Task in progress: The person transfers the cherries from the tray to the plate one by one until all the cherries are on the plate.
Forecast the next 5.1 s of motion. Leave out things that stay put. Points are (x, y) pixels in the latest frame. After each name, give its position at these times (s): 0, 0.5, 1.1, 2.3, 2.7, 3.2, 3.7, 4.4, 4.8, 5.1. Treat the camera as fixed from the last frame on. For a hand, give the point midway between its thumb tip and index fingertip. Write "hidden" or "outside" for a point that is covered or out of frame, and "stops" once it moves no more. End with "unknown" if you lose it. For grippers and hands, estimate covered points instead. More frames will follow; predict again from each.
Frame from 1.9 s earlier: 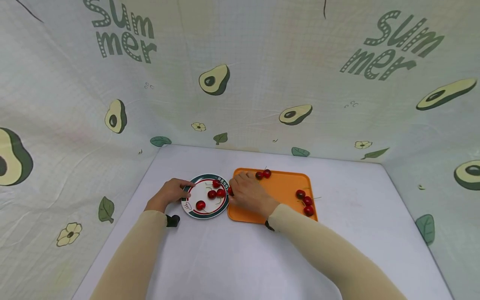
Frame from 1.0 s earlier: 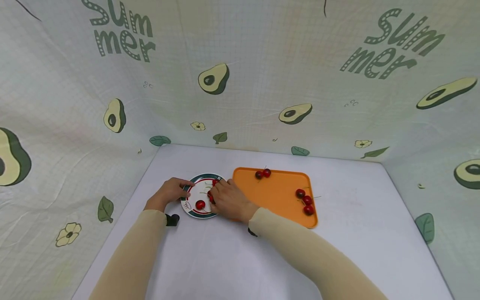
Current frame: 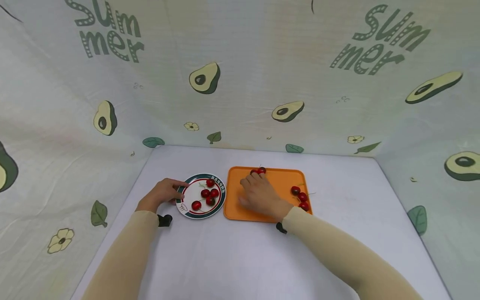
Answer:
red cherry: (295, 191) (295, 191) (295, 191) (295, 189) (289, 188) (288, 188) (289, 185) (266, 180) (252, 180) (237, 181)
right hand: (241, 192) (273, 189) (295, 183) (299, 194) (291, 193) (292, 190) (293, 188) (268, 182) (253, 181) (238, 183)

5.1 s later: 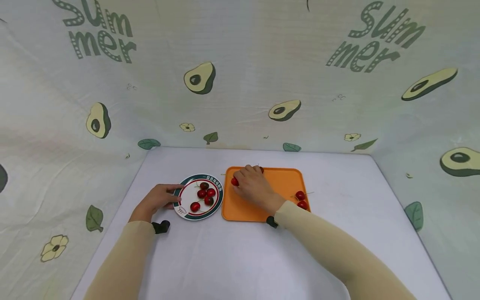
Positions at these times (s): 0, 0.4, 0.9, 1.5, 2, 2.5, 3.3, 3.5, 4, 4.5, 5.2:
red cherry: (235, 181) (220, 182) (201, 187) (193, 191) (193, 195) stops
red cherry: (302, 205) (302, 205) (302, 205) (302, 205) (302, 205) (302, 205) (302, 205) (302, 205) (301, 205) (296, 203) (285, 197)
right hand: (236, 183) (220, 185) (201, 188) (193, 192) (199, 191) (249, 181) (307, 205) (307, 210) (306, 211) (300, 207) (288, 200)

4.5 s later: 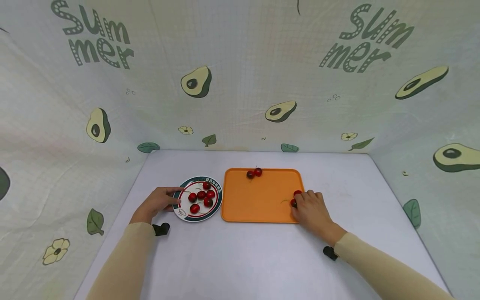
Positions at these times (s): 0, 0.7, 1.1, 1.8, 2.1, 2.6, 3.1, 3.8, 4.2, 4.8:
red cherry: (294, 203) (283, 197) (273, 192) (257, 188) (245, 186) (225, 185) (218, 184) (213, 185) stops
right hand: (298, 207) (286, 200) (276, 194) (259, 190) (247, 187) (226, 189) (218, 186) (214, 186) (214, 186) (244, 184)

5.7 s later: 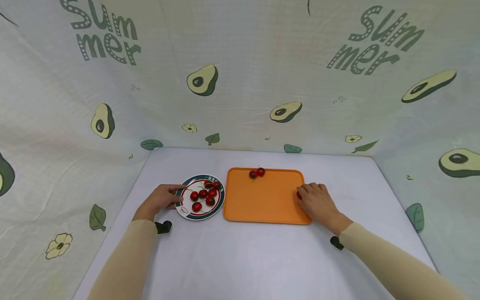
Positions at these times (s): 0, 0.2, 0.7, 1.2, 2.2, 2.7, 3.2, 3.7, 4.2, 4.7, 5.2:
red cherry: (299, 195) (299, 195) (300, 195) (296, 191) (249, 182) (228, 179) (205, 179) (193, 182) (194, 183) (196, 184) (197, 185)
right hand: (302, 197) (303, 199) (304, 199) (302, 195) (251, 183) (231, 181) (207, 180) (195, 183) (194, 184) (196, 183) (219, 181)

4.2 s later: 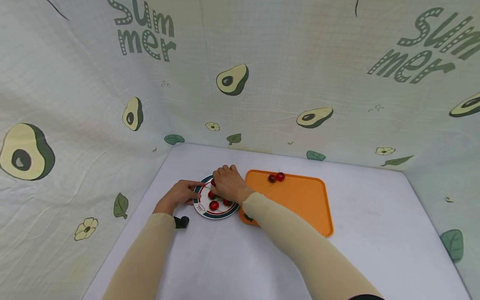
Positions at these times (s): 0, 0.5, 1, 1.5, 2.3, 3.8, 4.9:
red cherry: (281, 177) (281, 177) (281, 177) (280, 177) (280, 177) (284, 181) (264, 180)
right hand: (215, 183) (217, 182) (240, 182) (277, 178) (285, 179) (287, 185) (267, 182)

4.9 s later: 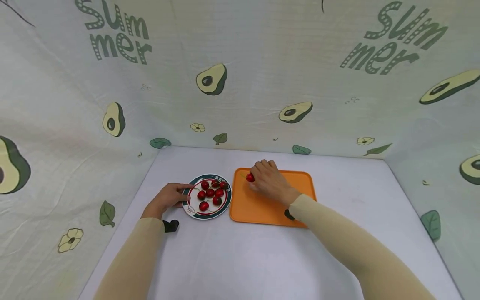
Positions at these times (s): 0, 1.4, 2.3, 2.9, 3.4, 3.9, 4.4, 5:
red cherry: (251, 178) (210, 204) stops
dark red cherry: (260, 175) (260, 175) (260, 175) (260, 175) (260, 174) (261, 173) (257, 175) (241, 179)
right hand: (253, 179) (211, 205) (224, 193) (259, 174) (263, 177) (265, 176) (260, 176) (244, 180)

